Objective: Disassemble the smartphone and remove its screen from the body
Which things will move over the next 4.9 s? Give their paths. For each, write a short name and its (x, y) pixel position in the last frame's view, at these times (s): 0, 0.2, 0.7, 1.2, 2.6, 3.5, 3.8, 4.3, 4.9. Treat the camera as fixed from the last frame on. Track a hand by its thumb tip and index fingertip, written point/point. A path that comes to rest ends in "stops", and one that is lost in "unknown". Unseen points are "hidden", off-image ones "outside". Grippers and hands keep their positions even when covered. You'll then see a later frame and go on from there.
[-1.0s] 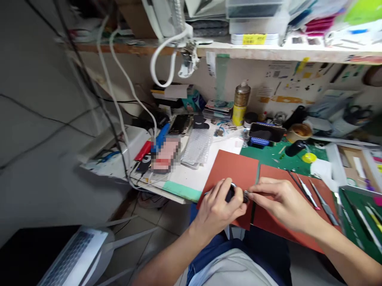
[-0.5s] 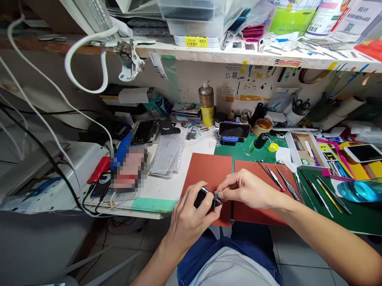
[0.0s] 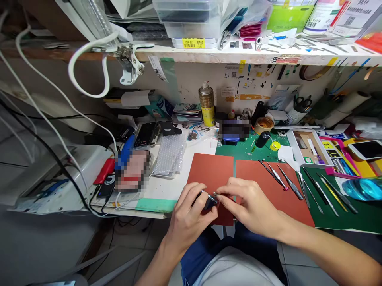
blue smartphone: (209, 202) (206, 201) (207, 200) (207, 202) (193, 202) stops
thin metal pry blade: (215, 195) (217, 201) (215, 199) (216, 198) (202, 205) stops
left hand: (209, 199)/(211, 197) (208, 199)/(209, 197) (206, 200)/(211, 198) (210, 201)/(212, 200) (195, 204)/(194, 198) (194, 203)/(193, 197) (189, 206)/(191, 198) (182, 208)/(191, 199) (183, 207)/(191, 199)
right hand: (221, 197)/(213, 201) (223, 206)/(214, 208) (221, 211)/(210, 206) (221, 200)/(213, 207) (209, 209)/(197, 208) (207, 207)/(198, 208) (207, 207)/(198, 206) (208, 211)/(199, 209) (206, 208)/(199, 209)

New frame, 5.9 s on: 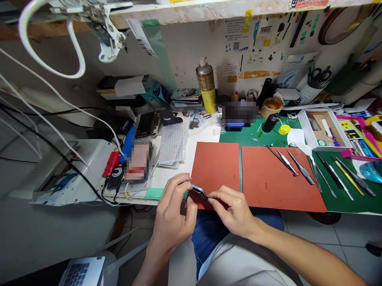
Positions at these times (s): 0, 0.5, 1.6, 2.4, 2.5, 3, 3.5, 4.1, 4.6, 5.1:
blue smartphone: (198, 192) (197, 192) (207, 178) (211, 194) (212, 194) (215, 193) (219, 195) (218, 193) (215, 189) (217, 187)
thin metal pry blade: (208, 198) (208, 199) (215, 191) (236, 204) (233, 205) (228, 201) (233, 203) (232, 200) (234, 198) (230, 196)
left hand: (188, 196)/(194, 189) (188, 196)/(195, 188) (191, 172)/(193, 163) (217, 203)/(213, 198) (218, 203)/(213, 199) (222, 202)/(221, 198) (228, 202)/(228, 199) (222, 199)/(227, 198) (217, 198)/(223, 192) (216, 196)/(222, 191)
right hand: (212, 199)/(206, 201) (214, 202)/(205, 201) (215, 193)/(216, 198) (243, 209)/(237, 208) (240, 210)/(232, 208) (236, 205)/(225, 207) (237, 206)/(230, 211) (242, 207)/(232, 209) (242, 204)/(231, 203) (238, 202)/(228, 203)

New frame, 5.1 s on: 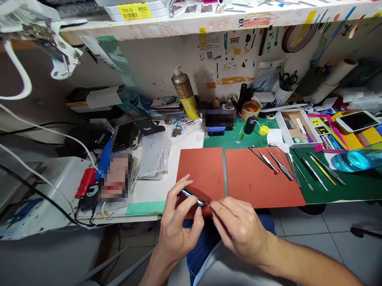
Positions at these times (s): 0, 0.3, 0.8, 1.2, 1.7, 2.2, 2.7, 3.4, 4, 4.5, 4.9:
left hand: (196, 206)/(200, 200) (195, 206)/(200, 200) (195, 206)/(199, 201) (195, 205)/(199, 200) (195, 206)/(200, 200) (195, 206)/(200, 200) (194, 207)/(197, 200) (184, 196)/(186, 196) (185, 197)/(188, 195) (187, 198)/(190, 195) (188, 198)/(192, 195)
right hand: (217, 210)/(207, 211) (216, 209)/(208, 212) (217, 217)/(209, 207) (218, 209)/(210, 211) (215, 209)/(210, 210) (216, 215)/(208, 207) (219, 207)/(213, 211) (217, 204)/(209, 204) (218, 202)/(210, 202) (218, 203)/(211, 206) (210, 205)/(201, 204)

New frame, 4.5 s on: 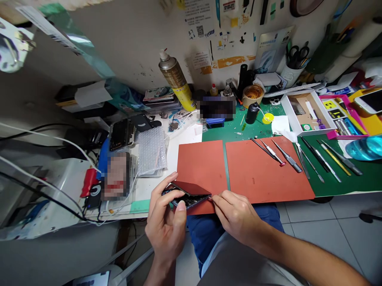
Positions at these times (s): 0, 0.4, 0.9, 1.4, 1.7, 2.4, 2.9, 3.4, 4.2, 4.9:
blue smartphone: (187, 196) (188, 195) (190, 195) (190, 197) (187, 197) (184, 194) (195, 193) (215, 184) stops
thin metal pry blade: (211, 198) (200, 200) (202, 199) (213, 200) (217, 196) (213, 191) (224, 182) (240, 177) (232, 163) (230, 163)
left hand: (183, 199)/(186, 196) (185, 199)/(188, 195) (187, 200)/(191, 194) (188, 202)/(192, 196) (184, 201)/(188, 194) (167, 199)/(172, 194) (190, 212)/(172, 215) (207, 195)/(204, 185) (205, 193)/(205, 188) (204, 193)/(204, 188)
right hand: (218, 201)/(211, 203) (208, 206)/(199, 205) (210, 207)/(201, 203) (221, 203)/(213, 205) (223, 197)/(216, 199) (214, 191)/(216, 198) (226, 183)/(227, 188) (241, 177)/(243, 184) (233, 162)/(230, 164) (232, 162)/(228, 163)

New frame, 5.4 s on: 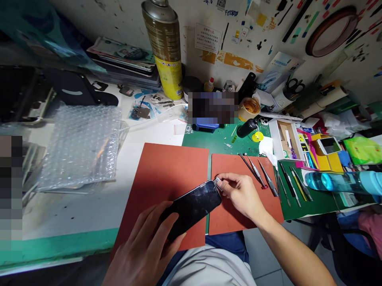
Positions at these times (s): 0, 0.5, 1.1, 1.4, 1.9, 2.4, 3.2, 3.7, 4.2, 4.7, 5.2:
blue smartphone: (191, 208) (192, 208) (191, 209) (192, 209) (192, 209) (191, 209) (208, 218) (186, 219) (190, 199) (188, 202) (181, 205)
thin metal pry blade: (217, 181) (222, 194) (222, 195) (221, 194) (223, 196) (225, 190) (230, 203) (230, 220) (221, 213) (217, 221) (215, 220)
left hand: (175, 226)/(178, 216) (175, 224)/(179, 216) (175, 225)/(177, 216) (176, 226)/(175, 214) (175, 225)/(175, 214) (174, 227)/(177, 215) (185, 273)/(200, 270) (140, 251)/(157, 192) (166, 206)/(155, 185) (175, 213)/(153, 187) (161, 195)/(142, 202)
right hand: (217, 181)/(213, 185) (226, 196)/(219, 195) (226, 198)/(218, 195) (227, 198)/(217, 193) (224, 195)/(220, 197) (228, 189)/(228, 194) (233, 202)/(232, 203) (236, 219)/(231, 220) (224, 216)/(221, 220) (220, 222)/(215, 222) (205, 246)/(196, 245)

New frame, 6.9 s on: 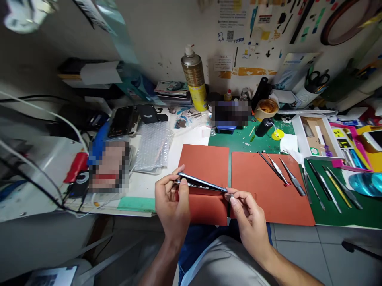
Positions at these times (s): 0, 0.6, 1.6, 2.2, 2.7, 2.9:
blue smartphone: (202, 184) (210, 186) (209, 192) stops
thin metal pry blade: (229, 196) (236, 185) (234, 174) (228, 173) stops
left hand: (184, 180)/(178, 179) (196, 200)/(186, 180) (199, 203)/(198, 184) (194, 203)/(201, 185) (195, 203)/(199, 184) (195, 202)/(197, 185)
right hand: (233, 200)/(229, 200) (239, 189)/(238, 190) (235, 173)/(236, 179) (230, 173)/(227, 176) stops

